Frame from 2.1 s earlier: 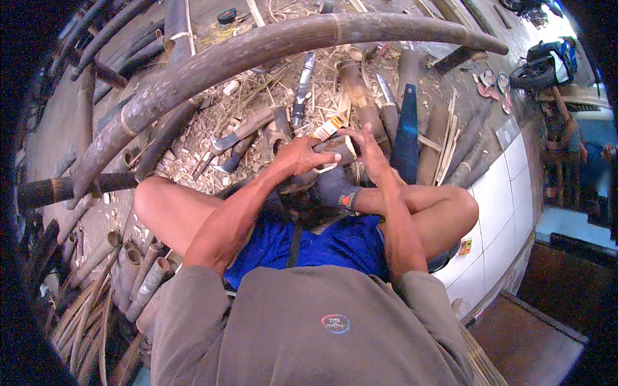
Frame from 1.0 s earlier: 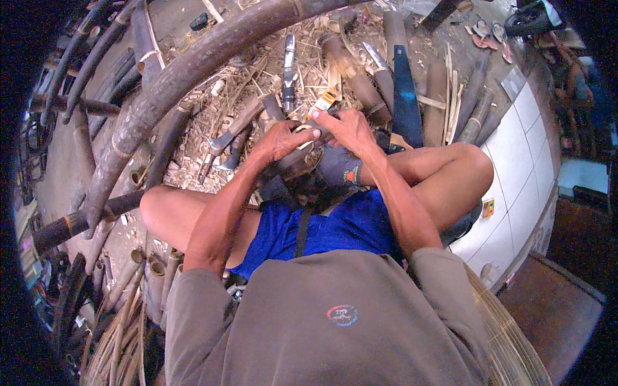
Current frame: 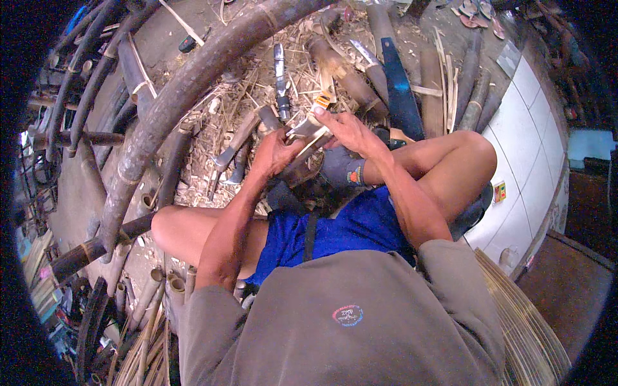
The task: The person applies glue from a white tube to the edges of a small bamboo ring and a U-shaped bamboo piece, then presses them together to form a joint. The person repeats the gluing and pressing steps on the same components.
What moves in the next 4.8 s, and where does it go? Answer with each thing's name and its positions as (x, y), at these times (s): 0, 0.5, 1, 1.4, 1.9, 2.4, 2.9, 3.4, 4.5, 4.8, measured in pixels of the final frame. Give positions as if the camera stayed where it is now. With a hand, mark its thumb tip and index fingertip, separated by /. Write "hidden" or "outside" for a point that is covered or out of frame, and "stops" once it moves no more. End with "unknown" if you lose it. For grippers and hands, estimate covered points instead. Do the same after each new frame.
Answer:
left hand: (307, 140)/(294, 139) (310, 143)/(293, 126) (316, 155)/(292, 124) (316, 152)/(298, 129) (317, 148)/(304, 128) (320, 153)/(306, 125) (319, 154)/(305, 124) (317, 152)/(306, 125) (316, 152)/(298, 141) (315, 150)/(298, 141)
right hand: (318, 113)/(319, 127) (317, 128)/(323, 124) (331, 111)/(332, 113) (320, 124)/(325, 122) (327, 126)/(328, 122) (329, 124)/(330, 131) (328, 123)/(326, 117) (325, 123)/(327, 118) (319, 137)/(321, 113) (318, 137)/(321, 114)

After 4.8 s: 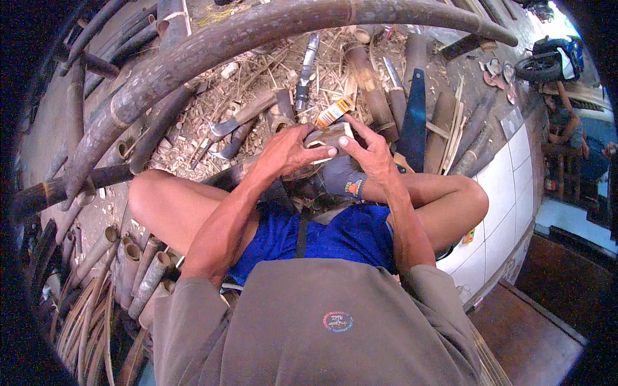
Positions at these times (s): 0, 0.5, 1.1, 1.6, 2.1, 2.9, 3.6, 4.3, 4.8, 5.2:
short bamboo ring and U-shaped joint piece: (329, 138) (328, 138) (329, 140) (331, 141) (332, 144) (322, 123) (322, 128) (329, 131) (330, 126) (331, 126)
left hand: (334, 152)/(311, 137) (332, 147)/(311, 135) (333, 151)/(311, 136) (336, 161)/(315, 139) (337, 165)/(318, 141) (326, 124)/(313, 125) (325, 123)/(314, 130) (333, 148)/(327, 109) stops
right hand: (340, 141)/(345, 118) (339, 140)/(344, 121) (340, 141)/(341, 125) (340, 145)/(342, 123) (335, 147)/(339, 132) (354, 116)/(337, 115) (343, 118)/(335, 123) (336, 120)/(336, 128) (360, 107)/(344, 115) (365, 98)/(331, 105)

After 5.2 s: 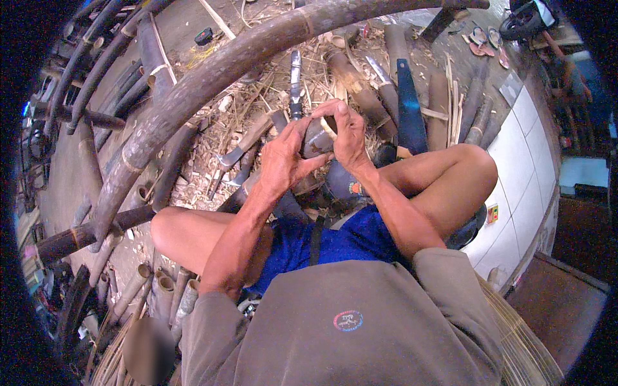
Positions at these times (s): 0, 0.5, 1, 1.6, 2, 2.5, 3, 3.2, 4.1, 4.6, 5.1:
short bamboo ring and U-shaped joint piece: (320, 136) (321, 136) (323, 134) (232, 171) (220, 168) (203, 151) (228, 122) (228, 123) (179, 159) (176, 162) (157, 181)
left hand: (326, 157)/(313, 118) (329, 156)/(313, 112) (329, 165)/(306, 100) (276, 193)/(212, 124) (263, 195)/(195, 112) (248, 191)/(195, 102) (266, 167)/(213, 91) (261, 163)/(202, 102) (198, 206)/(168, 130) (182, 207)/(163, 131) (119, 214)/(113, 170)
right hand: (342, 102)/(315, 116) (342, 92)/(318, 115) (411, 101)/(308, 108) (309, 147)/(196, 110) (298, 95)/(175, 93) (279, 62)/(159, 90) (320, 51)/(210, 67) (315, 69)/(213, 59) (187, 226)/(154, 119) (178, 229)/(153, 120) (160, 251)/(146, 134)

